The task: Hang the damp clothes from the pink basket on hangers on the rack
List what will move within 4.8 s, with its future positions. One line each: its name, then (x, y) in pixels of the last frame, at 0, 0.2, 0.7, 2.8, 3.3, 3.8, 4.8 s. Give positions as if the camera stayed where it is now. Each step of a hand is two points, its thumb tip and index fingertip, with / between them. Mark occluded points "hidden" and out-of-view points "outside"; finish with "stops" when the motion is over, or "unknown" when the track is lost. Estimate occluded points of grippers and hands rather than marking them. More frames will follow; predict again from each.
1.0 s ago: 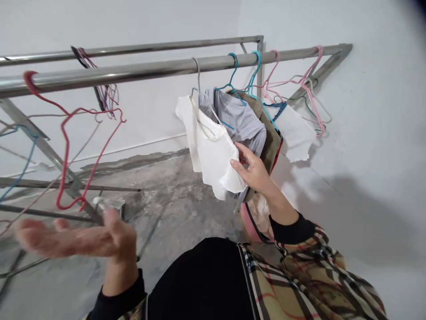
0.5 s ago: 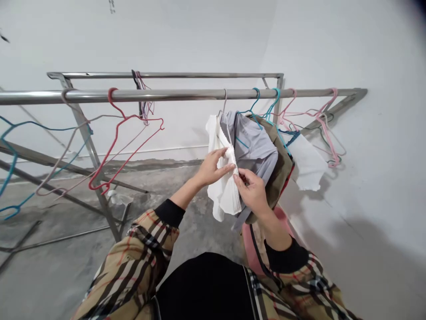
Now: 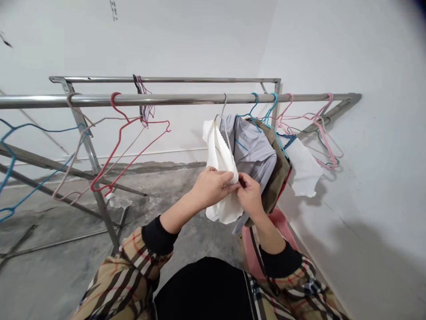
plain white shirt: (221, 169) (217, 165) (222, 166) (251, 231) (373, 227) (275, 230) hidden
light grey hanger: (225, 133) (225, 136) (223, 140) (190, 128) (173, 145) (174, 144) (177, 143)
lavender-grey top: (253, 153) (253, 153) (253, 153) (253, 153) (253, 153) (253, 153) (255, 168)
left hand: (237, 184)/(226, 185) (233, 187)/(231, 184) (231, 191)/(233, 186) (173, 152)/(181, 148) (179, 178)/(178, 167) unknown
right hand: (233, 182)/(229, 177) (230, 184)/(228, 179) (236, 179)/(233, 179) (261, 211)/(259, 208) (425, 199)/outside (293, 203)/(292, 201) (256, 166)/(256, 156)

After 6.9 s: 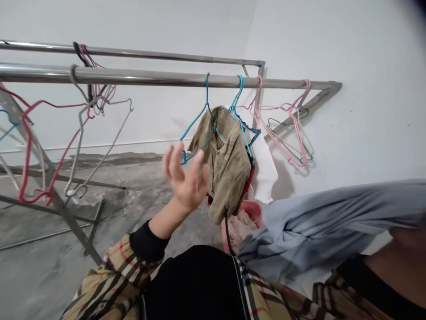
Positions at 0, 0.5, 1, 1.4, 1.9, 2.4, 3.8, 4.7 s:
dark teal hanger: (201, 132) (206, 130) (200, 132) (198, 127) (165, 119) (116, 137) (125, 131) (125, 131)
left hand: (207, 171)/(204, 156) (246, 171)/(240, 149) (188, 158)/(186, 161) (182, 144)/(189, 143) (148, 151)/(165, 141) (127, 169)/(137, 158) (167, 170)/(179, 168) (236, 171)/(224, 169)

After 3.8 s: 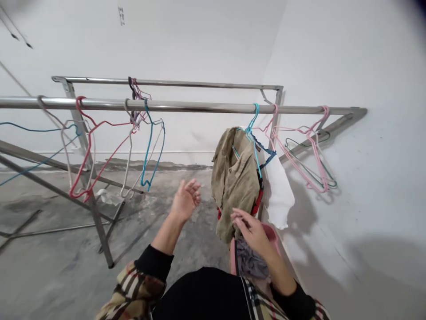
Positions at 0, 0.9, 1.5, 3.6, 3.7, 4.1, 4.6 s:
olive shirt: (236, 182) (230, 179) (227, 179) (224, 221) (223, 222) (298, 245) (311, 251)
turquoise hanger: (246, 138) (246, 138) (241, 149) (189, 152) (189, 152) (173, 152) (181, 153)
left hand: (184, 181)/(195, 180) (248, 190)/(237, 186) (232, 193)/(231, 194) (153, 157)/(155, 148) (154, 159)/(156, 150) (149, 183)/(146, 170) unknown
right hand: (237, 219)/(231, 211) (242, 193)/(239, 201) (242, 189)/(232, 186) unknown

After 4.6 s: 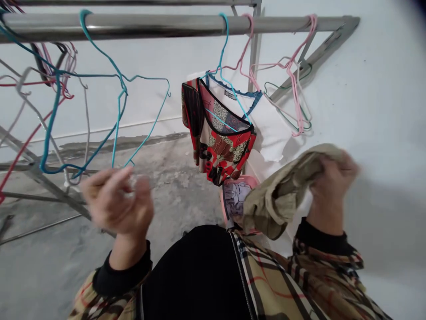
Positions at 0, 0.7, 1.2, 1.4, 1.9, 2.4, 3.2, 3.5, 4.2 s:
olive shirt: (283, 191) (240, 203) stops
turquoise hanger: (108, 112) (121, 104) stops
red patterned top: (218, 133) (218, 130) (211, 126) (210, 128) (206, 138) (215, 155) (256, 194) (256, 197) (255, 206)
turquoise hanger: (223, 93) (223, 93) (221, 95) (222, 98) (222, 101) (217, 94) (184, 90) (195, 91) (219, 92)
right hand: (314, 156)/(315, 155) (251, 139)/(248, 131) (237, 137)/(232, 140) (238, 141)/(231, 141) (232, 151)/(227, 141) (233, 162)/(224, 155) (301, 172)/(294, 162) unknown

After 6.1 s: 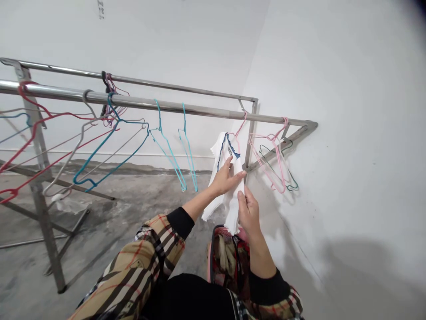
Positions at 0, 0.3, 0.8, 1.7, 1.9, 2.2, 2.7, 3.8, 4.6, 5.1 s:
white top with blue trim: (228, 178) (230, 173) (221, 176) (235, 182) (235, 207) (220, 241) (213, 242) (89, 275) hidden hidden
pink hanger: (238, 136) (238, 136) (234, 149) (239, 155) (233, 156) (227, 152) (232, 143) stops
blue hanger: (15, 126) (15, 126) (15, 126) (15, 126) (15, 126) (15, 126) (15, 126) (15, 126) outside outside
left hand: (245, 172)/(239, 164) (247, 183)/(235, 188) (243, 205)/(247, 206) (243, 202)/(241, 179) (235, 194)/(231, 165) (218, 194)/(204, 162) (199, 246)/(197, 223) (18, 309)/(17, 299) outside outside
right hand: (240, 192)/(238, 181) (242, 192)/(238, 183) (250, 190)/(235, 188) (236, 203)/(234, 200) (237, 206)/(235, 200) (231, 219)/(227, 215) (227, 245)/(220, 245) (170, 247)/(161, 247) unknown

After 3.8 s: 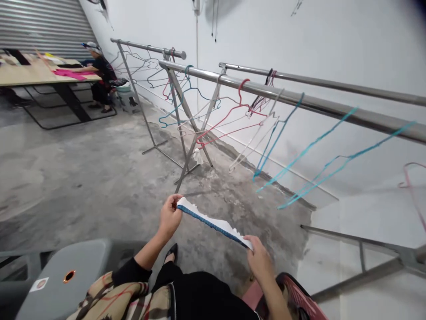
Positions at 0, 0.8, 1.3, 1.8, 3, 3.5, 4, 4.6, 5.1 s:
white top with blue trim: (213, 222) (112, 210) (126, 203) (133, 180) (151, 177) (154, 191) (160, 184) (159, 184) (158, 177)
blue hanger: (186, 100) (168, 101) (156, 101) (153, 186) (169, 175) (167, 174) (166, 176) (156, 168) (153, 162)
left hand: (183, 205)/(184, 199) (135, 195)/(135, 196) (126, 185)/(127, 187) (138, 167)/(138, 168) (158, 168)/(164, 166) (151, 168)/(159, 164) (144, 165)/(149, 163) (146, 165)/(151, 163) (148, 158)/(152, 157)

